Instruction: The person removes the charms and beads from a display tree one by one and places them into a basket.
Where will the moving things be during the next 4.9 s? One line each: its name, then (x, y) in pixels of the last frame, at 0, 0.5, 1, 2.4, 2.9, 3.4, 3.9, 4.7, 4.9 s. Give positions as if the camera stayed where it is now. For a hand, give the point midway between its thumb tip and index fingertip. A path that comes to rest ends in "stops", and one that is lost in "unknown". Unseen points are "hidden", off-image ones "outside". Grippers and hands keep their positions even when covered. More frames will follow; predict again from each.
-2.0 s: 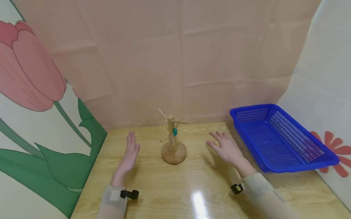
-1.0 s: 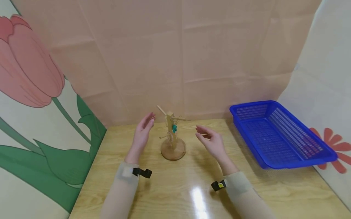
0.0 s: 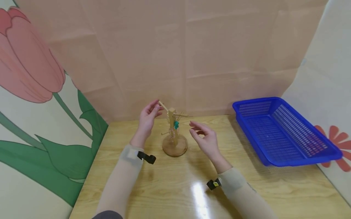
green flower charm: (176, 125) (176, 125) (176, 125) hidden hidden hidden hidden (192, 123) (195, 124)
left hand: (166, 102) (167, 102) (165, 105) (164, 110) stops
right hand: (197, 126) (193, 121) (189, 120) (181, 118) (181, 117) (182, 117) (187, 115) (198, 112) (200, 112)

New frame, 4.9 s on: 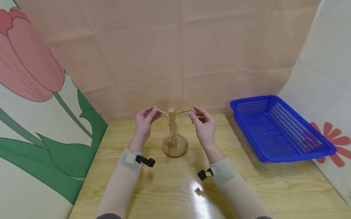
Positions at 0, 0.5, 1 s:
green flower charm: (193, 122) (202, 121) (218, 117)
right hand: (198, 110) (208, 108) (225, 104)

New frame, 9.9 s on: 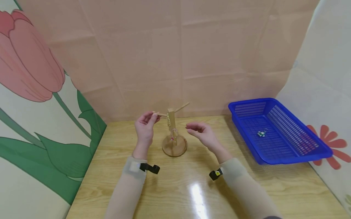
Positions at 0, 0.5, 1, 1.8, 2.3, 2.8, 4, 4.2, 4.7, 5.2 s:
pink bead bracelet: (174, 134) (174, 134) (174, 134) (175, 134) (175, 135) (177, 137) (183, 140) (185, 137) (191, 134) (196, 125)
right hand: (194, 128) (186, 130) (183, 131) (183, 130) (183, 131) (183, 132) (189, 135) (192, 133) (198, 129) (203, 121)

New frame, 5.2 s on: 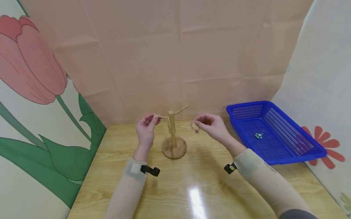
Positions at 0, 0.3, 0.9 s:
pink bead bracelet: (195, 126) (196, 126) (203, 121)
right hand: (202, 122) (203, 121) (211, 116)

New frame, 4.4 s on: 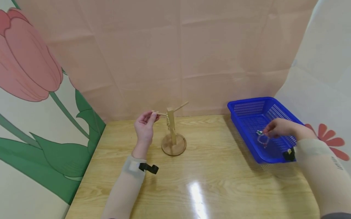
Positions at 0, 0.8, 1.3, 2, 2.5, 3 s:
right hand: (272, 136) (277, 137) (277, 133) (277, 131) (272, 122) (264, 115)

